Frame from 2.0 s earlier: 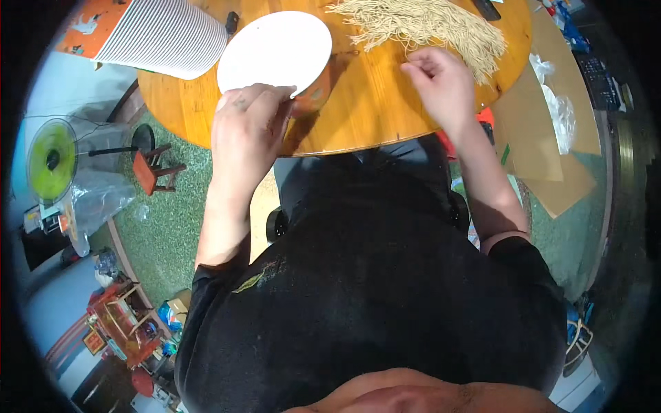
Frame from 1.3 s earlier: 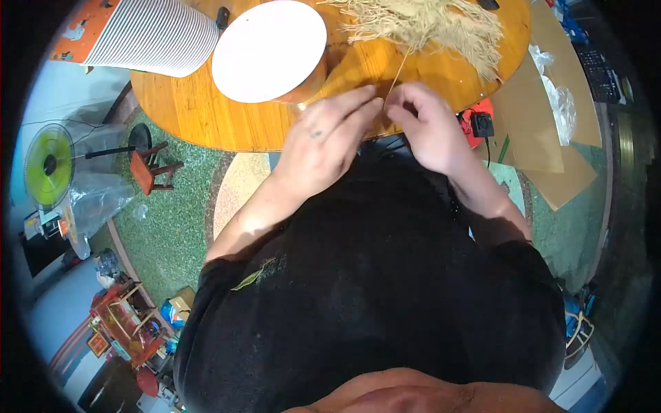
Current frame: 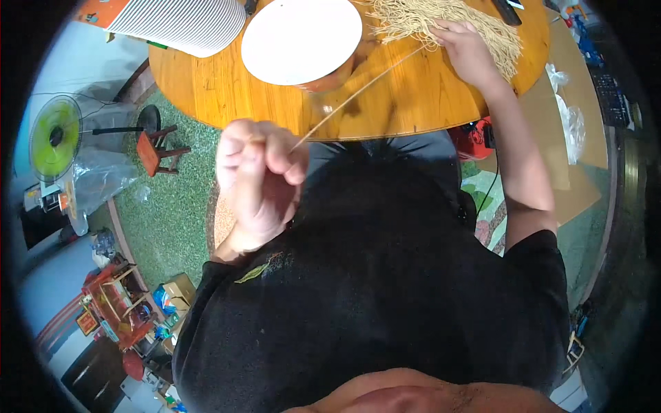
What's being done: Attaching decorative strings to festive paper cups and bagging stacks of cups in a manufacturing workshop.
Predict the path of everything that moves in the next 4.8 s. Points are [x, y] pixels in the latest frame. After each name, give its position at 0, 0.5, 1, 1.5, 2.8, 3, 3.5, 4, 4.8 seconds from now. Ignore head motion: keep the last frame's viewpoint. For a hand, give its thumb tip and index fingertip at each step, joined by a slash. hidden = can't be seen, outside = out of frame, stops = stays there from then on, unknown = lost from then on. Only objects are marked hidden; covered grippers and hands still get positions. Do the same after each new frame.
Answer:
orange paper cup with white inside: [304, 43] [304, 43] [304, 43] [304, 43] [316, 55] [314, 56] [312, 55] [306, 56] [304, 67]
beige string: [359, 93] [359, 143] [352, 127] [357, 138] [374, 77] [372, 78] [374, 82] [377, 88] [360, 93]
left hand: [242, 148]/[255, 143] [316, 124]/[324, 119] [331, 120]/[345, 110] [355, 132]/[355, 117] [320, 74]/[325, 55] [323, 75]/[327, 56] [338, 81]/[341, 63] [340, 80]/[347, 70] [345, 82]/[345, 79]
right hand: [444, 39]/[433, 29] [369, 119]/[368, 88] [356, 126]/[351, 124] [360, 130]/[360, 132] [362, 74]/[363, 70] [360, 74]/[362, 69] [359, 77]/[362, 72] [361, 83]/[364, 77] [356, 98]/[357, 95]

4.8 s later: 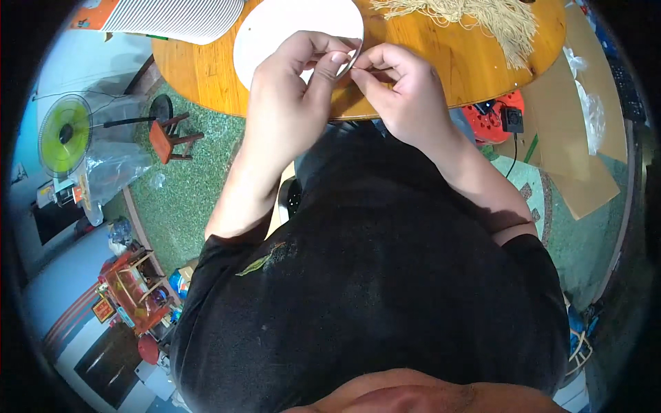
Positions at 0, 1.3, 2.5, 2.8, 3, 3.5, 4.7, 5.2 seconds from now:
orange paper cup with white inside: [301, 43] [318, 36] [328, 28] [329, 32] [328, 33] [327, 33] [331, 32] [333, 32]
beige string: [359, 66] [372, 59] [385, 38] [382, 50] [382, 54] [386, 42] [385, 50] [378, 46]
left hand: [341, 54]/[341, 51] [350, 59]/[353, 41] [373, 38]/[370, 49] [374, 36]/[371, 47] [373, 38]/[369, 49] [373, 37]/[370, 44] [388, 58]/[375, 50] [372, 49]/[368, 44]
right hand: [357, 72]/[358, 69] [373, 45]/[376, 39] [383, 58]/[388, 45] [386, 44]/[390, 45] [389, 43]/[394, 44] [385, 59]/[391, 54] [393, 47]/[381, 54] [391, 48]/[393, 36]

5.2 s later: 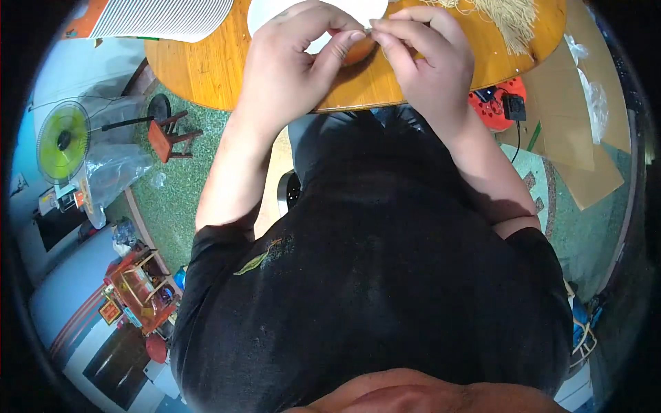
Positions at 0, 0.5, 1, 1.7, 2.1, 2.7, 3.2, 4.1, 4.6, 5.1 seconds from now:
beige string: [370, 31] [361, 34] [370, 35] [384, 32] [378, 32] [369, 28] [365, 27] [374, 37] [378, 41] [371, 39]
left hand: [363, 34]/[358, 29] [328, 38]/[329, 35] [329, 63]/[325, 54] [366, 29]/[370, 34] [364, 30]/[363, 30] [354, 27]/[354, 28] [343, 22]/[349, 21] [356, 41]/[354, 37] [357, 46]/[357, 41] [359, 38]/[365, 42]
right hand: [385, 33]/[385, 20] [388, 32]/[400, 32] [384, 21]/[389, 17] [394, 53]/[390, 44] [379, 54]/[376, 54] [381, 44]/[373, 41] [373, 40]/[369, 36] [379, 43]/[370, 38] [381, 41]/[372, 39] [374, 48]/[370, 45]

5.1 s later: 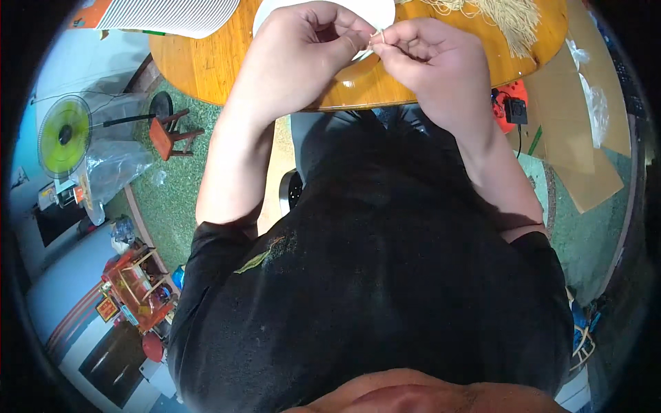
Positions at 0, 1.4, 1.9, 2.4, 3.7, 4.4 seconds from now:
orange paper cup with white inside: [324, 21] [341, 17] [335, 6] [335, 11] [308, 14] [303, 27]
beige string: [378, 37] [403, 84] [414, 67] [409, 63] [383, 69] [437, 10]
left hand: [366, 36]/[372, 40] [372, 32]/[364, 33] [366, 40]/[368, 11] [319, 74]/[329, 61] [268, 62]/[240, 51] [262, 62]/[270, 51]
right hand: [380, 47]/[377, 43] [423, 92]/[427, 85] [431, 72]/[438, 75] [419, 76]/[442, 48] [480, 89]/[479, 92] outside

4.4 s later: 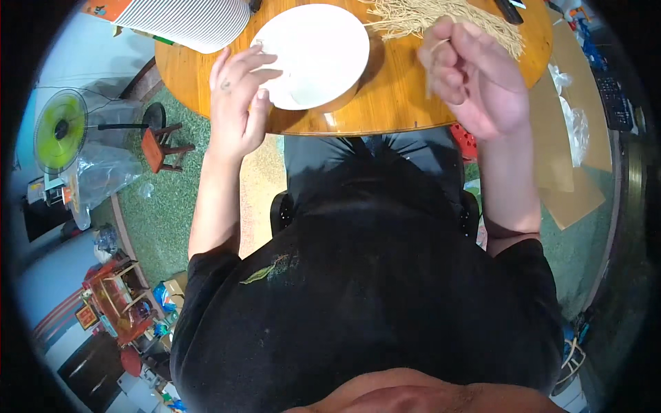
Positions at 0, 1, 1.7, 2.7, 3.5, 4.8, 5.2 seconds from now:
beige string: [432, 54] [369, 105] [385, 75] [376, 70] [374, 70] [368, 71] [375, 67]
left hand: [273, 87]/[280, 77] [359, 110]/[358, 100] [351, 87]/[344, 78] [340, 69]/[345, 61] [340, 69]/[346, 66] [350, 71]/[346, 76] [345, 75]/[343, 68]
right hand: [468, 30]/[438, 32] [379, 119]/[386, 84] [383, 97]/[391, 97] [364, 81]/[367, 78] [363, 83]/[365, 79] [377, 72]/[382, 65] [393, 54]/[387, 46]

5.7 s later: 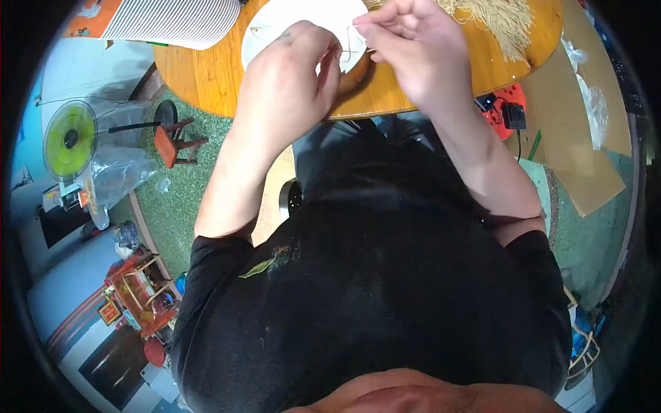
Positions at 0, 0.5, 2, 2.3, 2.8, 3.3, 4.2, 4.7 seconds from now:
orange paper cup with white inside: [306, 39] [300, 41] [310, 46] [308, 50] [312, 40] [312, 39] [306, 55] [306, 55]
beige string: [349, 37] [344, 48] [356, 46] [353, 51] [363, 54] [356, 58] [352, 52] [382, 34]
left hand: [336, 57]/[332, 51] [336, 46]/[333, 41] [345, 48]/[348, 54] [346, 52]/[353, 55] [346, 32]/[344, 39] [342, 47]/[343, 41] [358, 36]/[377, 20] [361, 33]/[367, 10]
right hand: [369, 25]/[371, 20] [356, 41]/[363, 33] [373, 43]/[389, 42] [372, 60]/[381, 48] [380, 69]/[385, 69] [373, 67]/[369, 70] [365, 44]/[358, 48] [380, 54]/[370, 55]

